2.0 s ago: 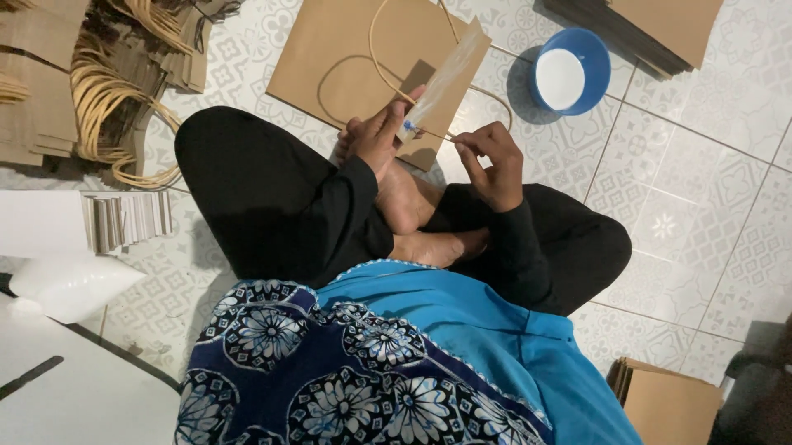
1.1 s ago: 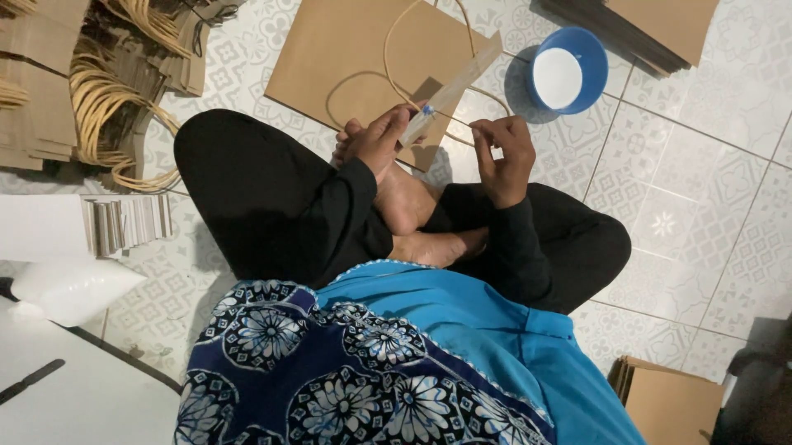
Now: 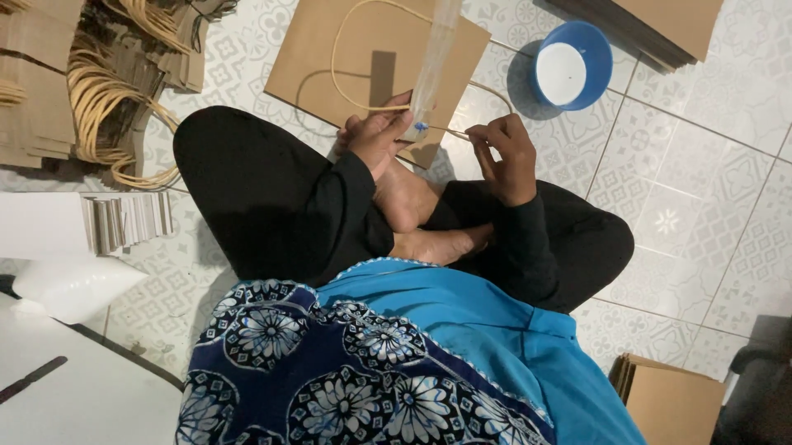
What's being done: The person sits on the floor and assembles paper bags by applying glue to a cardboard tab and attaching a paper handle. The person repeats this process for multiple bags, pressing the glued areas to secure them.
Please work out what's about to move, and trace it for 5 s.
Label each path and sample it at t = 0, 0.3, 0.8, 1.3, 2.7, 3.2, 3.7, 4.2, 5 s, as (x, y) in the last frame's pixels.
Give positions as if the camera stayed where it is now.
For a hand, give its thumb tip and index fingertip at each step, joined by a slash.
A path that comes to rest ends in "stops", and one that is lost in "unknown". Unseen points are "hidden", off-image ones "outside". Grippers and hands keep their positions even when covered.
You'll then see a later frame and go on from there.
paper handle with cardboard tab: (408, 62) (412, 66) (415, 70) (403, 66) (416, 73) (421, 74) (422, 79) (417, 76) (431, 102)
thin blue-tipped glue brush: (448, 131) (448, 133) (458, 118) (437, 148) (432, 145) (435, 142) (472, 109) (452, 133) (504, 96)
left hand: (412, 113)/(415, 90) (403, 103)/(413, 111) (406, 109)/(415, 114) (395, 104)/(406, 106) (405, 112)/(414, 109) (408, 114)/(416, 112) (409, 114)/(415, 111) (408, 112)/(415, 108) (419, 134)/(424, 133)
right hand: (474, 133)/(468, 132) (472, 134)/(466, 133) (483, 126)/(475, 125) (461, 146)/(458, 150) (456, 143)/(454, 144) (459, 142)/(456, 142) (496, 121)/(489, 117) (479, 133)/(472, 134) (528, 109)/(517, 106)

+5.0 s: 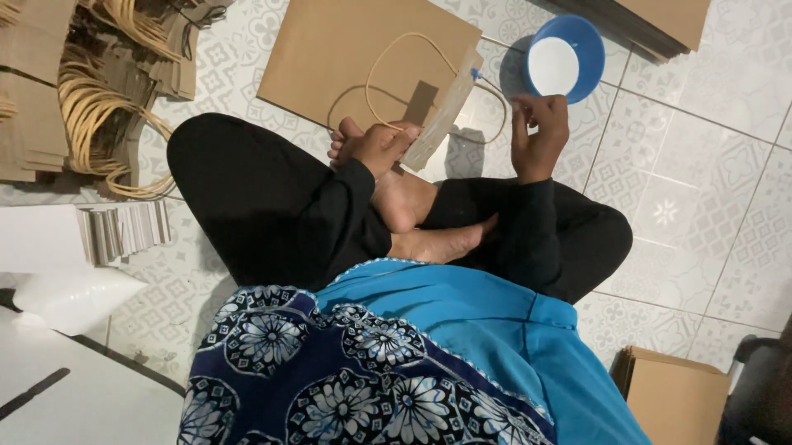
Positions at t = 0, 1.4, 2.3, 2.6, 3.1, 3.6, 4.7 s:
brown paper bag with handle: (366, 68) (366, 68) (366, 68) (366, 68) (366, 68) (366, 68) (353, 49)
paper handle with cardboard tab: (426, 99) (423, 109) (431, 108) (489, 149) (539, 119) (613, 132) (433, 94)
thin blue-tipped glue brush: (497, 90) (482, 120) (560, 105) stops
left hand: (414, 132)/(420, 130) (411, 136)/(419, 136) (409, 136)/(425, 142) (447, 163)/(468, 174) (460, 158)/(484, 196) (423, 133)/(430, 121) (394, 110)/(398, 102)
right hand: (523, 102)/(511, 99) (504, 126)/(502, 126) (579, 106)/(583, 101) (494, 114)/(502, 78) (563, 108)/(560, 103) (626, 99)/(632, 84) (466, 99)/(463, 96)

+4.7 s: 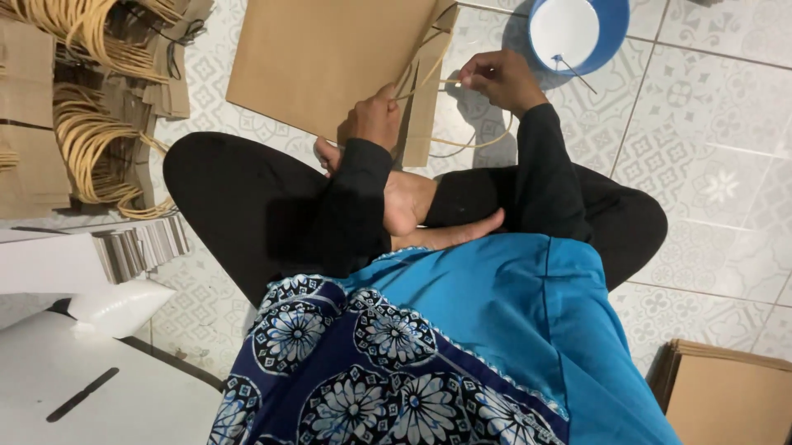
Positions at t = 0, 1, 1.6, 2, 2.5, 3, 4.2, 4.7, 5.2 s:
paper handle with cardboard tab: (429, 84) (436, 87) (448, 87) (448, 87) (449, 89) (452, 94) (453, 94) (454, 94) (460, 90)
left hand: (388, 109)/(392, 99) (397, 111)/(397, 87) (403, 117)/(402, 89) (403, 117)/(401, 90) (403, 117)/(401, 90) (405, 120)/(403, 92) (407, 114)/(405, 86) stops
right hand: (467, 84)/(464, 82) (454, 63)/(458, 60) (455, 65)/(456, 62) (457, 69)/(457, 67) (456, 71)/(455, 69) (455, 73)/(458, 68) (431, 133)/(435, 119) (431, 131)/(431, 125) (485, 98)/(481, 93)

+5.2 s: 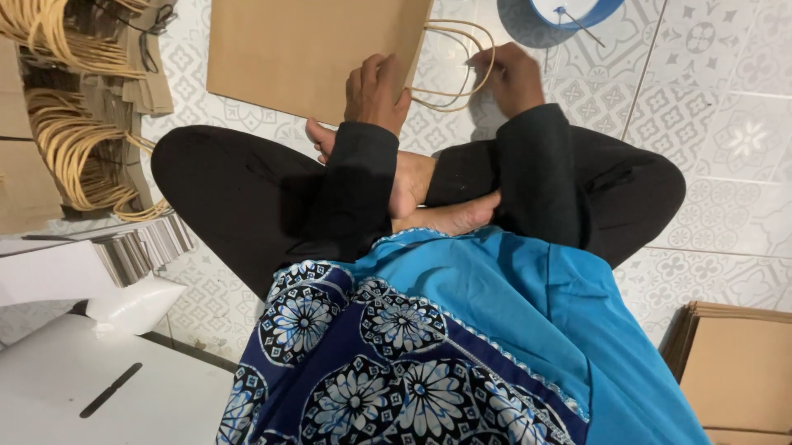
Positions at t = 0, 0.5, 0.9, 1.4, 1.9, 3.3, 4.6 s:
left hand: (401, 93)/(396, 61) (412, 94)/(396, 60) (411, 85)/(404, 48) (411, 54)/(412, 21) (409, 58)/(422, 18) (428, 62)/(428, 19) (427, 56)/(427, 16)
right hand: (481, 66)/(476, 61) (487, 51)/(483, 43) (478, 64)/(479, 36) (488, 54)/(476, 34) (449, 107)/(457, 90) (422, 94)/(424, 87) (483, 64)/(484, 56)

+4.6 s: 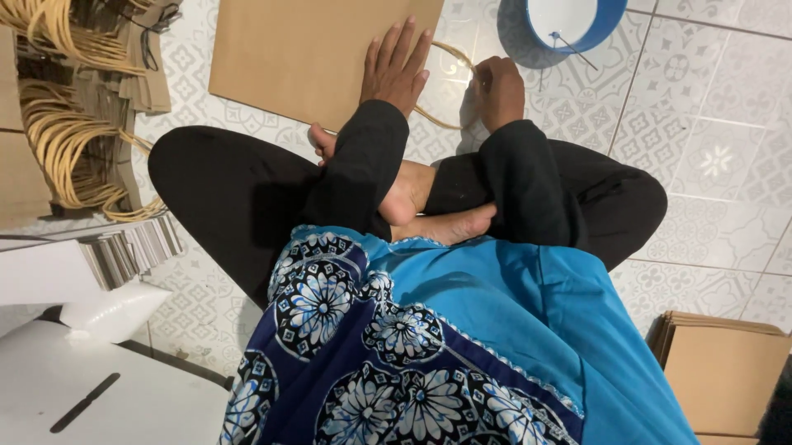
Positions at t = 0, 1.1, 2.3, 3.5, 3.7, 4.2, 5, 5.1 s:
paper handle with cardboard tab: (450, 84) (473, 72) (444, 104) stops
left hand: (423, 70)/(425, 32) (440, 51)/(429, 27) (429, 103)/(423, 58) (334, 112)/(388, 90) (405, 142)/(399, 104) (437, 109)/(419, 61) (445, 79)/(433, 34) (444, 74)/(435, 35)
right hand: (478, 81)/(480, 74) (480, 47)/(478, 39) (471, 49)/(470, 20) (445, 54)/(435, 25) (445, 53)/(436, 25) (447, 55)/(439, 27) (458, 75)/(445, 32) (462, 82)/(455, 44)

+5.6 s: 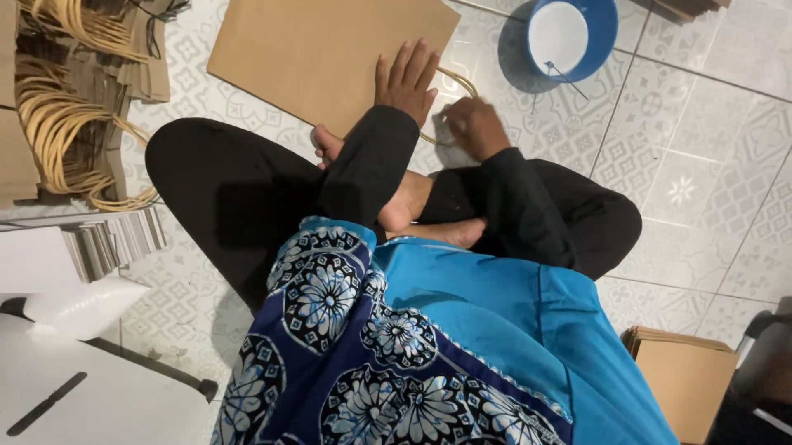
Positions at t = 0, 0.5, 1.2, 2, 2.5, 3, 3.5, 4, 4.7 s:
brown paper bag with handle: (332, 49) (327, 41) (333, 28) outside outside outside stops
paper handle with cardboard tab: (450, 101) (433, 113) (452, 109) outside outside outside stops
left hand: (434, 90)/(432, 52) (434, 92)/(430, 51) (433, 89)/(415, 54) unknown
right hand: (448, 127)/(444, 118) (436, 26)/outside outside outside outside outside (785, 5)/outside outside outside

